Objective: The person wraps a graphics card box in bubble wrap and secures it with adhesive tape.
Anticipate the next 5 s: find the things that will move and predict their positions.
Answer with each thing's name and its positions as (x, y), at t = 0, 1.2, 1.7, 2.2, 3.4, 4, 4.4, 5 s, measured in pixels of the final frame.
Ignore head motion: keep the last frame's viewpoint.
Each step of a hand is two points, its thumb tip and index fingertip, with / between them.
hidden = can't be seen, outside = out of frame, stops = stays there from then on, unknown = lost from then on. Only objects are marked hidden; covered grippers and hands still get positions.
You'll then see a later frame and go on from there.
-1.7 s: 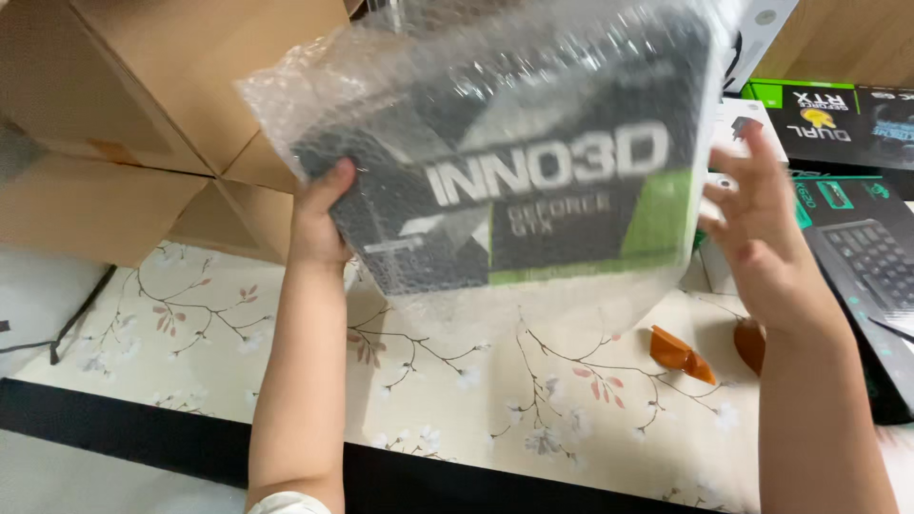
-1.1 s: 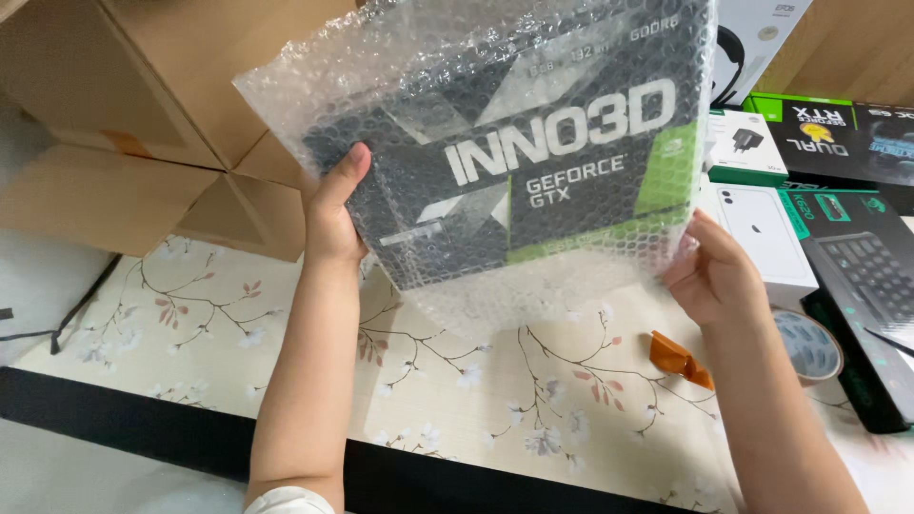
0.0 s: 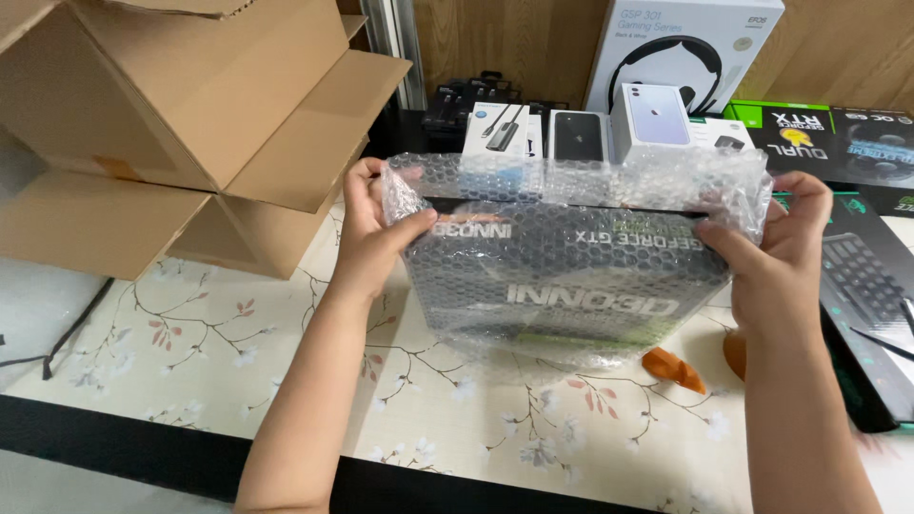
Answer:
left hand: (428, 214)/(389, 174) (380, 193)/(363, 140) (421, 212)/(391, 149) (423, 215)/(414, 196) (606, 260)/(601, 210) (617, 191)/(616, 135) (403, 221)/(388, 214) (414, 206)/(398, 190)
right hand: (707, 226)/(776, 191) (687, 234)/(797, 155) (712, 219)/(789, 157) (726, 245)/(744, 228) (711, 218)/(754, 216) (672, 241)/(678, 225) (668, 241)/(670, 225) (451, 177)/(444, 136)

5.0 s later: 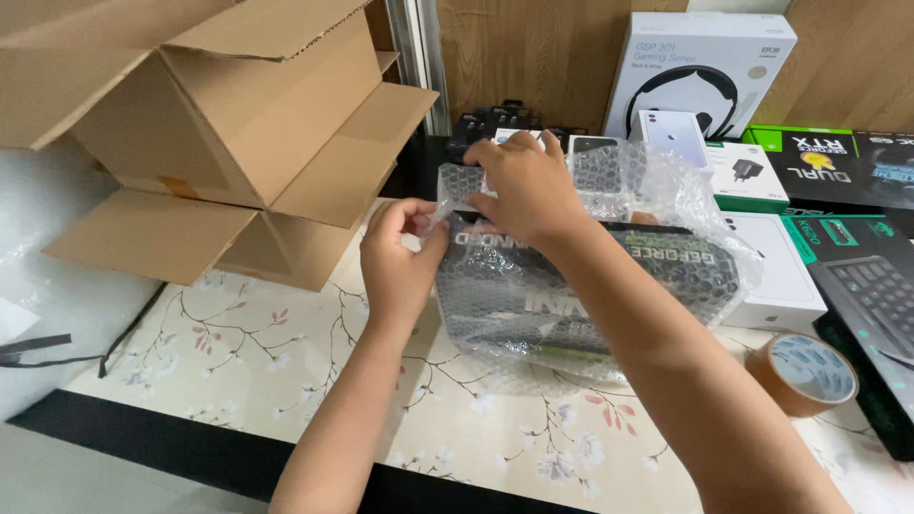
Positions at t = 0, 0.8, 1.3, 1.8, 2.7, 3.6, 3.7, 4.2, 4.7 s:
left hand: (446, 225)/(432, 210) (464, 238)/(457, 210) (488, 244)/(479, 227) (481, 239)/(483, 227) (481, 228)/(458, 184) (454, 222)/(473, 240) (474, 229)/(471, 241) (488, 264)/(489, 242) (470, 230)/(470, 201)
right hand: (479, 199)/(474, 162) (497, 296)/(495, 259) (505, 284)/(512, 236) (697, 232)/(745, 198) (686, 255)/(717, 210) (703, 269)/(685, 255) (690, 253)/(687, 259) (693, 276)/(690, 268) (649, 315)/(661, 260)

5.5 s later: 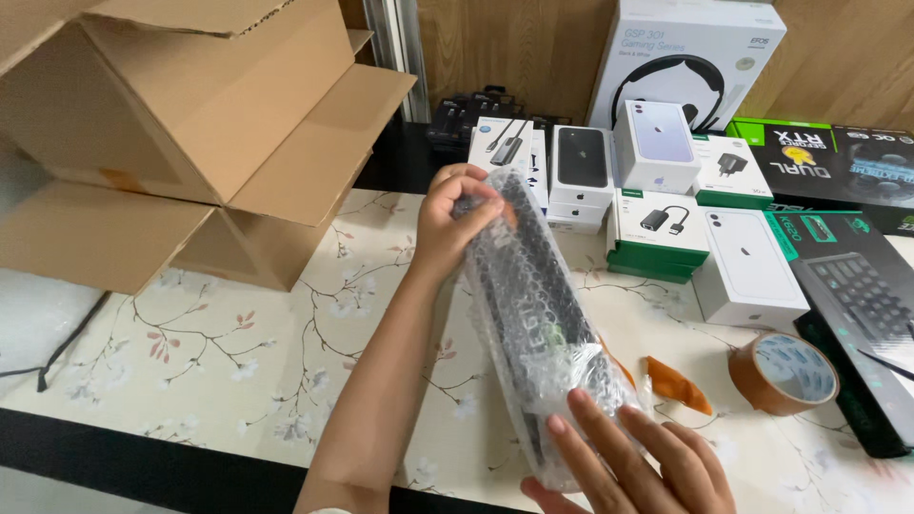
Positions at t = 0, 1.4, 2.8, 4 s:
bubble-wrapped INNO3D graphics card box: (540, 328) (577, 309) (596, 299) (595, 310)
loose piece of brown tape: (677, 385) (677, 385) (680, 386) (579, 199)
left hand: (498, 203)/(492, 203) (597, 245)/(553, 166) (616, 368)/(582, 218) (633, 368)/(587, 235)
right hand: (523, 484)/(557, 416) (629, 434)/(644, 398) (687, 361)/(687, 384) (554, 174)/(560, 186)

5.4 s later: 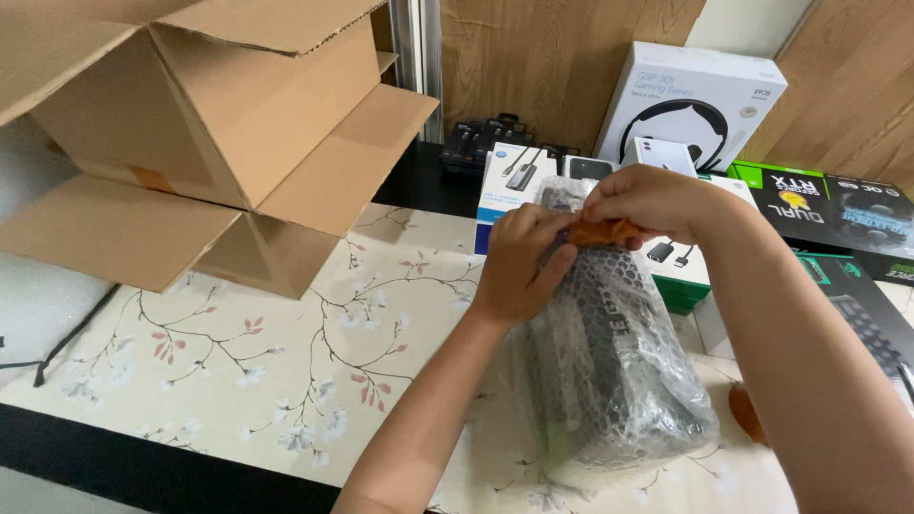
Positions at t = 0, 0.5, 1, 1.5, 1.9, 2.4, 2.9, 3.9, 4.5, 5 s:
loose piece of brown tape: (603, 231) (598, 232) (601, 235) (589, 231) (586, 236) (582, 240) (578, 244) (584, 250) stops
left hand: (574, 246)/(580, 214) (544, 230)/(559, 195) (559, 234)/(583, 223) (558, 232)/(572, 235) (553, 230)/(578, 190) (553, 228)/(583, 221) (541, 223)/(585, 227) (552, 224)/(589, 229) (589, 249)/(591, 228) (583, 247)/(590, 225)
right hand: (584, 215)/(586, 224) (578, 209)/(574, 220) (593, 224)/(605, 232) (614, 241)/(621, 262) (615, 239)/(608, 252) (605, 243)/(605, 245) (617, 262)/(593, 258) (600, 276)/(610, 278) (627, 259)/(620, 250) (596, 285)/(583, 264)

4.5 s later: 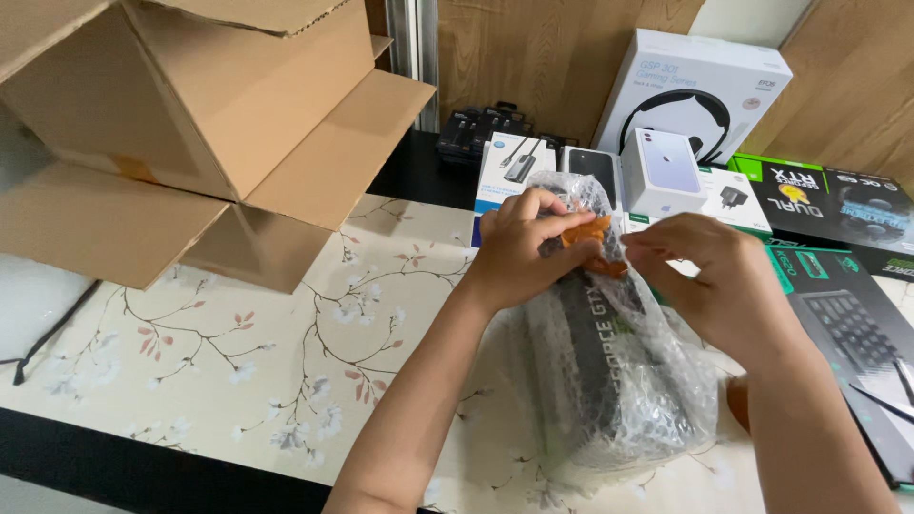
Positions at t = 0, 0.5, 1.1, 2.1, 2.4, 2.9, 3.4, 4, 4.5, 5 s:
bubble-wrapped INNO3D graphics card box: (611, 337) (613, 336) (609, 338) (550, 415) (564, 358) (566, 362) (563, 356) (572, 353) (566, 341) (542, 321)
loose piece of brown tape: (594, 244) (592, 241) (587, 241) (626, 413) (591, 346) (592, 344) (603, 323) (690, 302) (824, 300) (868, 295)
left hand: (596, 243)/(596, 220) (590, 241)/(595, 218) (573, 263)/(567, 176) (545, 344)/(599, 251) (578, 414)/(554, 289) (529, 333)/(515, 322) (523, 322)/(522, 298) (506, 299)/(511, 288) (504, 271)/(487, 303) (505, 226)/(471, 234)
right hand: (636, 253)/(628, 244) (602, 279)/(589, 258) (629, 318)/(604, 275) (620, 386)/(645, 387) (599, 399)/(610, 358) (582, 360)/(589, 355) (618, 337)/(612, 335) (765, 288)/(761, 295) (895, 315)/(895, 293) outside

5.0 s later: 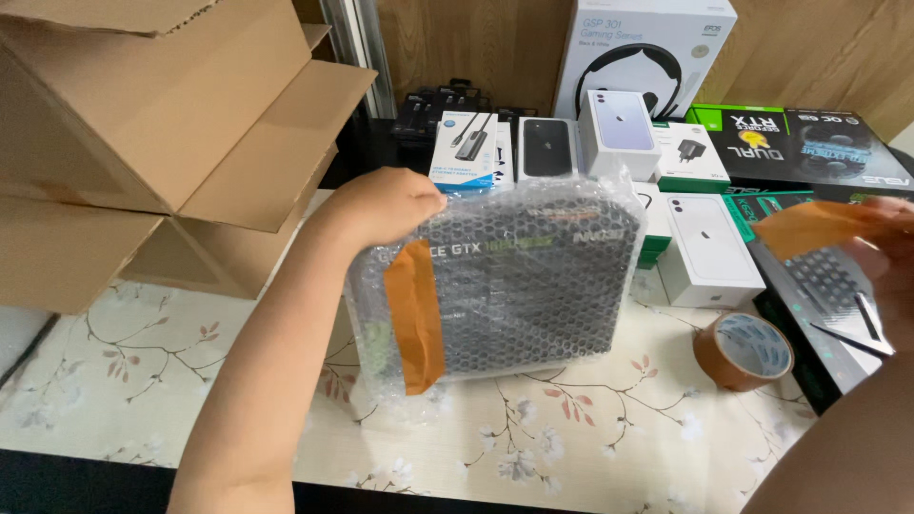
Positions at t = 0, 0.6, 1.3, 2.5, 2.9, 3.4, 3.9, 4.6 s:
bubble-wrapped INNO3D graphics card box: (493, 290) (499, 308) stops
loose piece of brown tape: (811, 227) (713, 251) (552, 251) (672, 217) hidden hidden hidden hidden
left hand: (441, 199)/(405, 211) (450, 195)/(432, 208) (542, 232)/(555, 254) (468, 289)/(434, 236) (467, 288)/(434, 237) (467, 288)/(434, 237) (467, 290)/(434, 237) (377, 275)/(379, 245)
right hand: (864, 244)/(876, 215) (759, 185)/(731, 225) (558, 256)/(570, 245) (665, 223)/(672, 213) (692, 215)/(670, 212) (688, 225)/(688, 204) (723, 203)/(720, 207) (643, 256)/(659, 271)

